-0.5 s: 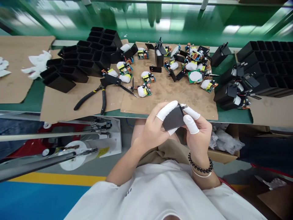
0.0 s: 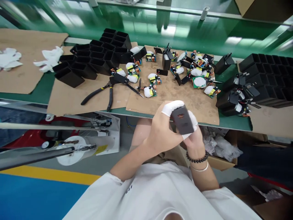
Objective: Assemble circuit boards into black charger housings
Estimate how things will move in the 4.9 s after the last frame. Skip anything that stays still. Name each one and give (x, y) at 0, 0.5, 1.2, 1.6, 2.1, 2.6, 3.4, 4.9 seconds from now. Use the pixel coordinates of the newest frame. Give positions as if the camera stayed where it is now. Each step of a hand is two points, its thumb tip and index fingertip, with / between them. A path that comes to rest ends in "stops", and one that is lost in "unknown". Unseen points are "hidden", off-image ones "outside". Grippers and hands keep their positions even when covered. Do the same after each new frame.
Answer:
black charger housing with circuit board: (182, 120) (172, 115) (176, 100) (178, 95) (183, 88) (186, 88) (197, 99) (145, 108)
left hand: (191, 125)/(183, 105) (191, 124)/(175, 102) (178, 107)/(183, 100) (177, 106)/(183, 102) (160, 107)/(159, 88) (161, 110)/(165, 101) (197, 120)/(189, 99) (150, 107)/(164, 114)
right hand: (184, 111)/(174, 113) (186, 113)/(175, 111) (181, 114)/(177, 105) (178, 114)/(176, 109) (183, 109)/(182, 102) (183, 109)/(184, 100) (196, 107)/(187, 108) (183, 101)/(178, 93)

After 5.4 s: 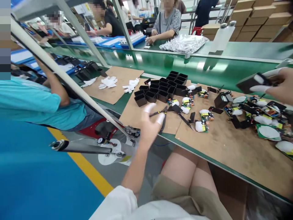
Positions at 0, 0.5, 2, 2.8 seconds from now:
black charger housing with circuit board: (253, 106) (250, 82) (250, 88) (250, 88)
black charger housing: (141, 100) hidden (217, 153) (246, 204)
circuit board with black plug cap: (206, 115) (206, 115) (248, 148) outside

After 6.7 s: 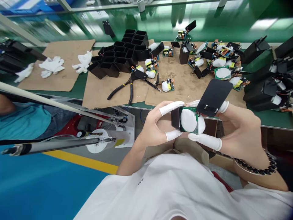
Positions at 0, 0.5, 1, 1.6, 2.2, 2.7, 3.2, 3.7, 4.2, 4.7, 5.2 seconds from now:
black charger housing: (178, 119) (177, 119) (177, 121) (180, 121) (203, 104) (206, 104) stops
circuit board with black plug cap: (191, 120) (190, 122) (189, 124) (188, 125) (204, 104) (208, 104) (208, 104) (208, 104) (208, 104) (208, 104) (211, 106)
circuit board with black plug cap: (182, 35) (182, 35) (182, 35) (182, 35) (182, 35) (146, 12) outside hidden hidden hidden (175, 61)
circuit board with black plug cap: hidden hidden hidden hidden outside outside outside outside outside (168, 74) (172, 70)
left hand: (182, 131)/(185, 104) (181, 130)/(186, 105) (187, 139)/(185, 107) (185, 134)/(184, 108) (200, 115)/(201, 95) (161, 13)/(156, 9) (156, 10)/(160, 14) (241, 16)/(257, 8) (227, 5)/(221, 11) (171, 84)/(171, 76) (209, 115)/(209, 96)
right hand: (188, 133)/(193, 114) (187, 136)/(192, 116) (187, 138)/(192, 124) (184, 128)/(183, 119) (192, 115)/(204, 94) (214, 99)/(212, 84) (213, 99)/(209, 89) (225, 94)/(218, 82) (223, 93)/(219, 81) (222, 92)/(219, 82) (221, 98)/(217, 97)

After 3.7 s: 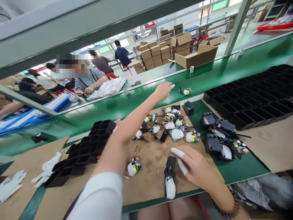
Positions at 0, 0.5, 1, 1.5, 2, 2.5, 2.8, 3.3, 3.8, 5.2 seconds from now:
black charger housing: (170, 185) (170, 185) (170, 185) (172, 185) (175, 183) (194, 172) (184, 170) (177, 183) (176, 190) (188, 180)
circuit board with black plug cap: (187, 92) (159, 96) (126, 161) (133, 147) stops
left hand: (166, 95)/(173, 88) (151, 99)/(151, 100) (131, 170)/(131, 157) (183, 193)/(172, 165) (178, 196)/(167, 167) outside (125, 218)/(122, 200) (178, 206)/(164, 173) (172, 192)/(178, 184) (119, 216)/(113, 202)
right hand: (184, 158)/(172, 150) (182, 158)/(172, 149) (178, 163)/(171, 151) (174, 181)/(174, 175) (174, 191)/(174, 179) (184, 183)/(187, 170) (182, 177)/(185, 164) (177, 191)/(176, 177) (177, 194)/(184, 174) (185, 187)/(183, 179)

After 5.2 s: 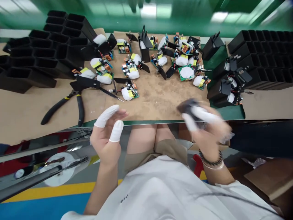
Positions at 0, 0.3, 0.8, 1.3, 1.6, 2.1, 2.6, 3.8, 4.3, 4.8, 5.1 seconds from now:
black charger housing: (190, 112) (183, 115) (180, 124) (175, 145) (169, 142) (157, 126) (150, 131) outside (40, 3) stops
circuit board with black plug cap: hidden hidden hidden (188, 140) (174, 129) (166, 120) (160, 112) hidden hidden hidden hidden
black charger housing: hidden hidden hidden hidden hidden hidden hidden (31, 71) (153, 99) stops
circuit board with black plug cap: (186, 73) (186, 73) (186, 73) (186, 73) (186, 73) (186, 73) (186, 73) (186, 73) (185, 77) (180, 87) (184, 84)
left hand: (124, 122)/(116, 110) (131, 121)/(126, 111) (181, 123)/(179, 100) (187, 160)/(180, 126) (164, 130)/(182, 133) (154, 107)/(177, 105) (175, 116)/(164, 108) (52, 76)/(55, 74) (158, 103)/(153, 93) (156, 107)/(139, 84) (156, 107)/(141, 86)
right hand: (184, 118)/(187, 111) (186, 116)/(190, 111) (182, 124)/(192, 108) (193, 124)/(185, 122) (190, 117)/(184, 112) (185, 124)/(188, 112) (169, 126)/(167, 107) (171, 15)/(174, 18) (185, 83)/(193, 75) (182, 87)/(183, 78) (202, 78)/(190, 69)

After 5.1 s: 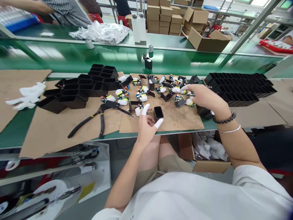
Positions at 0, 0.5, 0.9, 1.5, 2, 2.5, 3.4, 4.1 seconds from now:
black charger housing: (158, 113) (159, 114) (159, 113) (160, 117) (161, 137) (159, 119) (159, 119) (169, 121)
circuit board with black plug cap: (180, 102) (180, 102) (179, 104) (177, 107) (180, 131) (179, 122) (189, 121) (181, 119)
left hand: (161, 118)/(149, 104) (160, 119)/(153, 106) (161, 119)/(154, 107) (163, 126)/(156, 110) (167, 146)/(156, 126) (166, 128)/(160, 112) (163, 125)/(155, 104) (167, 132)/(167, 112)
right hand: (191, 97)/(182, 92) (185, 99)/(179, 98) (183, 108)/(182, 103) (180, 114)/(181, 108) (177, 144)/(177, 115) (176, 125)/(177, 113) (190, 124)/(186, 115) (178, 126)/(184, 113)

